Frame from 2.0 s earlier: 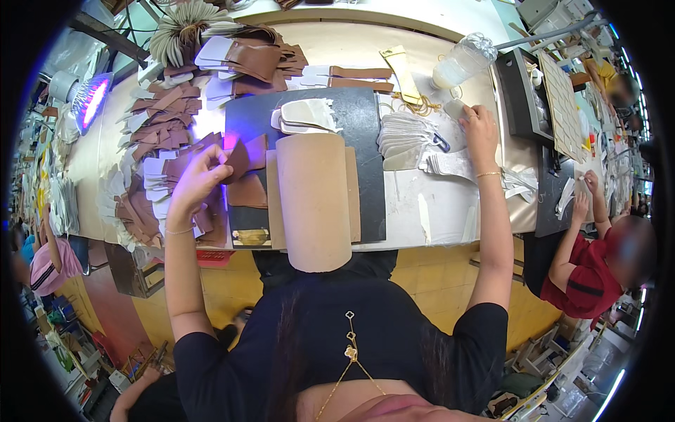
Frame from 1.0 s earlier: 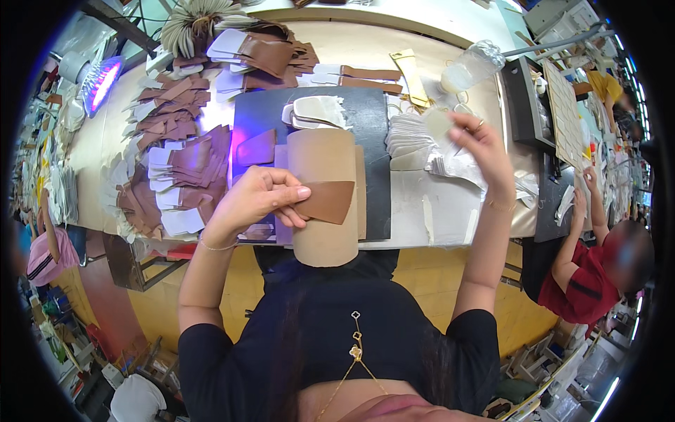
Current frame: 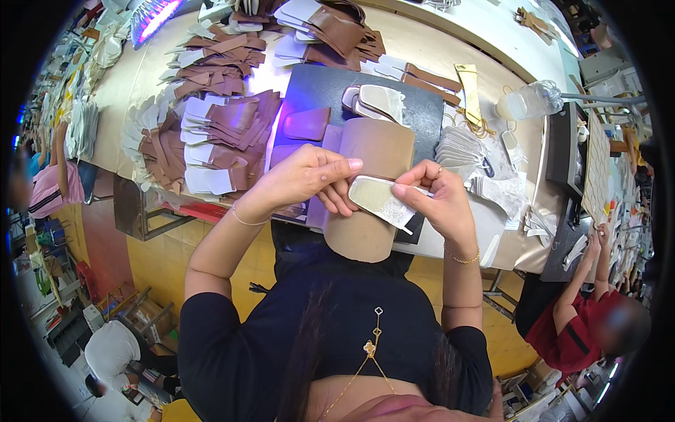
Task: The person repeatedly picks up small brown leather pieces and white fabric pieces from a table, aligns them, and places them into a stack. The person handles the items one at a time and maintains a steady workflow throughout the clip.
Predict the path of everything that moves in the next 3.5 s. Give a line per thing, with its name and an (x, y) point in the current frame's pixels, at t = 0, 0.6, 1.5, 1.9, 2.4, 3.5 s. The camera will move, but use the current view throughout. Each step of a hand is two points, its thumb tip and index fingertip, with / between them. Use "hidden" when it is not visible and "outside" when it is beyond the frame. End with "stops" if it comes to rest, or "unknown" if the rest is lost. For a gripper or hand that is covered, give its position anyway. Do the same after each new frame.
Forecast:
white fabric piece: (382, 200) (377, 199) (386, 150) (381, 101) stops
brown leather piece: (307, 123) (307, 123) (307, 123) (307, 123) (309, 124) (374, 192)
white fabric piece: (513, 147) (513, 147) (513, 147) (511, 148) (509, 141) (527, 159)
left hand: (357, 160)/(353, 190) (359, 184)/(345, 190) (355, 138)/(343, 146) (345, 85)/(326, 93) (295, 127)/(290, 110) (339, 182)/(338, 179)
right hand: (395, 189)/(400, 186) (402, 182)/(425, 160) (437, 227)/(448, 167) (523, 160)/(527, 151) (513, 152)/(521, 147) (533, 163)/(532, 150)

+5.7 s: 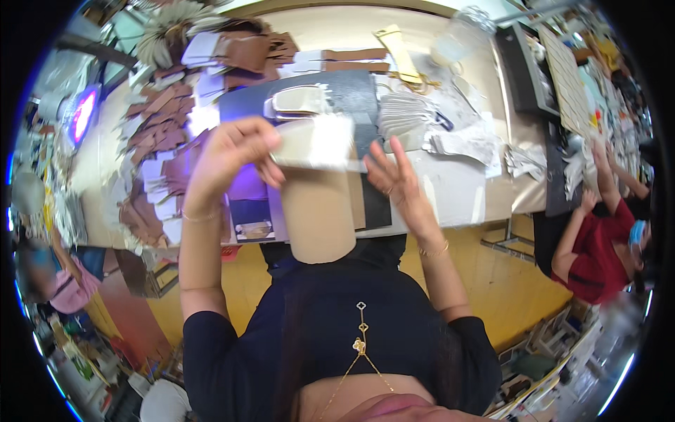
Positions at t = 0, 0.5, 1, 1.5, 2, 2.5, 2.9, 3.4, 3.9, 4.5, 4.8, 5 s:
white fabric piece: (314, 142) (302, 98) stops
brown leather piece: (248, 185) (248, 185) (249, 183) (250, 183) (223, 190) (311, 207) (300, 198) (289, 202) hidden hidden hidden hidden
white fabric piece: hidden (465, 85) (468, 83) (470, 86) (493, 85) (419, 159) (336, 212) (333, 209) (335, 209) (330, 209) (316, 218) (320, 210)
left hand: (277, 138)/(278, 149) (237, 137)/(233, 135) (240, 180)/(235, 173) (241, 177)/(236, 174) (222, 202)/(217, 194) (297, 178)/(295, 199) (287, 186)/(300, 213) (282, 182)/(298, 217) (298, 202)/(300, 219) (298, 205)/(285, 220) (297, 207)/(291, 217) (296, 206)/(284, 221)
right hand: (408, 177)/(391, 137) (472, 94)/(476, 83) (476, 94)/(481, 82) (473, 93)/(481, 92) (489, 89)/(494, 85) (431, 158)/(429, 153) (338, 205)/(344, 201) (334, 203)/(341, 201) (334, 202)/(343, 201) (326, 246)/(318, 180) (308, 269)/(275, 219) (347, 240)/(338, 166)

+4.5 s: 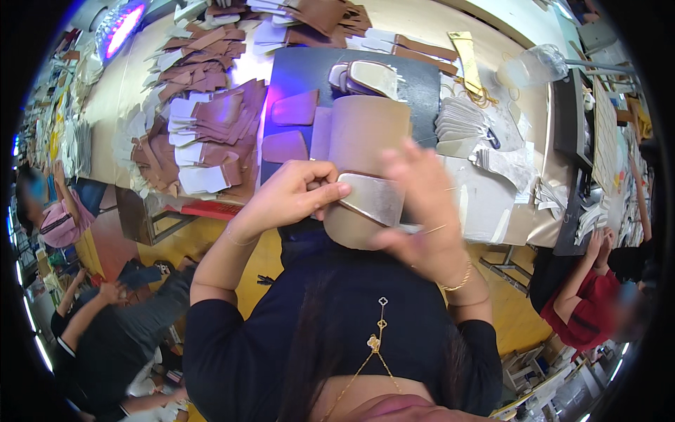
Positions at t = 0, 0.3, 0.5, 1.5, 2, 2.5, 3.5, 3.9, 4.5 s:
white fabric piece: (370, 198) (356, 204) (364, 198) (373, 80) stops
brown leather piece: (285, 146) (285, 146) (285, 146) (287, 151) (287, 150) (267, 135) (369, 186) (370, 187) (358, 183)
white fabric piece: hidden hidden hidden (516, 114) (517, 110) (518, 104) (452, 160) (435, 179) (394, 198)
left hand: (347, 187)/(326, 200) (345, 190)/(333, 198) (348, 189)/(327, 201) (279, 148)/(272, 131) (269, 145)/(261, 136) (251, 123)/(246, 123) (328, 153)/(314, 161) (331, 172)/(319, 177) (334, 157)/(336, 184)
right hand: (370, 237)/(388, 169) (342, 257)/(326, 197) (394, 237)/(402, 159) (521, 121)/(525, 112) (519, 117)/(523, 113) (520, 118)/(524, 116) (467, 170)/(468, 143) (454, 189)/(449, 169) (415, 186)/(416, 184)

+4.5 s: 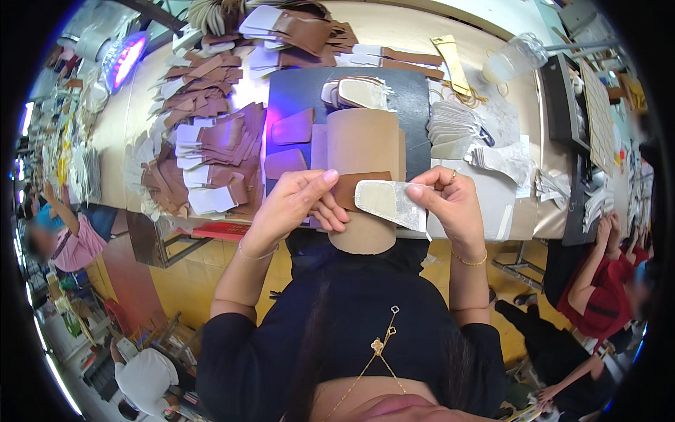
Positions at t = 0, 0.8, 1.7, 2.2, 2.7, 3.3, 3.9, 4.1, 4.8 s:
white fabric piece: (391, 203) (374, 197) (363, 195) (397, 99) (360, 94) hidden hidden hidden hidden
stack of paired leather and fabric pieces: (356, 95) (356, 95) (356, 95) (356, 95) (356, 92) (368, 89) (362, 83) (353, 80) (353, 69)
left hand: (330, 169)/(336, 194) (346, 186)/(343, 200) (342, 193)/(333, 201) (327, 103)/(328, 107) (333, 77)/(330, 75) (355, 95)/(346, 70) (345, 104)/(336, 73) (340, 102)/(330, 69) (344, 64)/(336, 52)
right hand: (410, 189)/(411, 188) (390, 182)/(398, 179) (393, 239)/(391, 160) (401, 86)/(392, 69) (357, 111)/(347, 74) (380, 82)/(372, 63) (385, 94)/(387, 64) (374, 97)/(373, 59) (379, 96)/(374, 63)

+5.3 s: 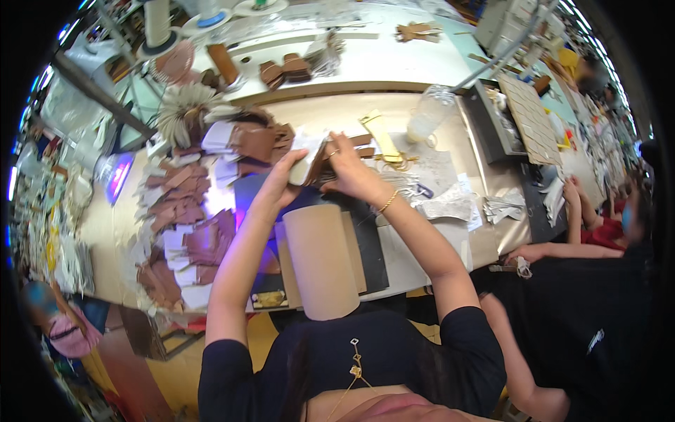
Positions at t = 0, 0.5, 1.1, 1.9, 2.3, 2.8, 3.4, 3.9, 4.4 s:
stack of paired leather and fabric pieces: (314, 161) (301, 166) (298, 169) (283, 167) (290, 154) (295, 154) (284, 166) (313, 183) (327, 193)
left hand: (302, 150)/(311, 147) (284, 152)/(301, 151) (281, 158)/(297, 155) (272, 159)/(278, 155) (287, 148)/(289, 132) (282, 157)/(284, 128) (304, 191)/(280, 143) (280, 189)/(332, 163) (325, 217)/(335, 177)
right hand: (324, 190)/(325, 143) (327, 194)/(314, 153) (325, 197)/(314, 163) (323, 194)/(323, 168) (306, 170)/(297, 138) (315, 169)/(305, 137) (309, 182)/(297, 142) (331, 66)/(344, 60) (333, 63)/(343, 63)

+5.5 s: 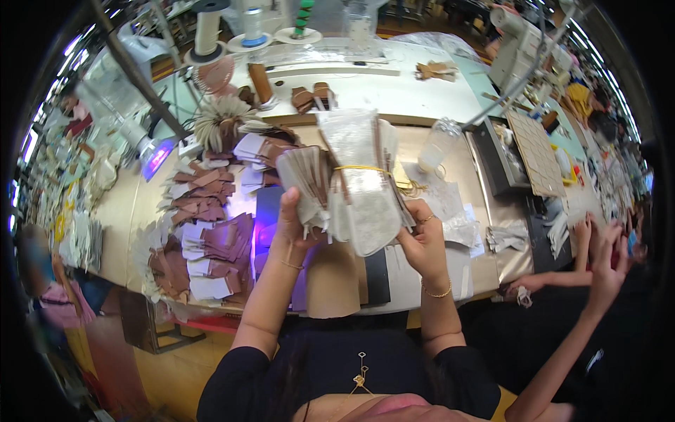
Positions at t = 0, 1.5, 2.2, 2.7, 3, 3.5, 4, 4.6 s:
stack of paired leather and fabric pieces: (306, 188) (333, 188) (352, 193) (301, 225) (306, 229) (339, 293) (290, 283) (269, 276)
banded bundle of long white and brown pieces: (362, 179) (301, 210) (311, 215) (331, 242) (344, 262) (366, 317) (328, 307) (298, 293)
yellow rubber band: hidden (446, 186) (376, 220) (383, 196) (376, 206) (297, 283) (293, 322) (276, 297)
left hand: (275, 192)/(320, 172) (287, 228)/(310, 204) (279, 224)/(319, 202) (269, 225)/(325, 212) (291, 229)/(340, 226) (330, 316)/(366, 277) (263, 311)/(319, 267) (235, 304)/(286, 251)
right hand: (385, 225)/(390, 211) (451, 177)/(451, 174) (359, 227)/(370, 163) (361, 236)/(366, 145) (356, 248)/(351, 137) (284, 249)/(279, 240) (336, 226)/(336, 244) (343, 310)/(330, 259)

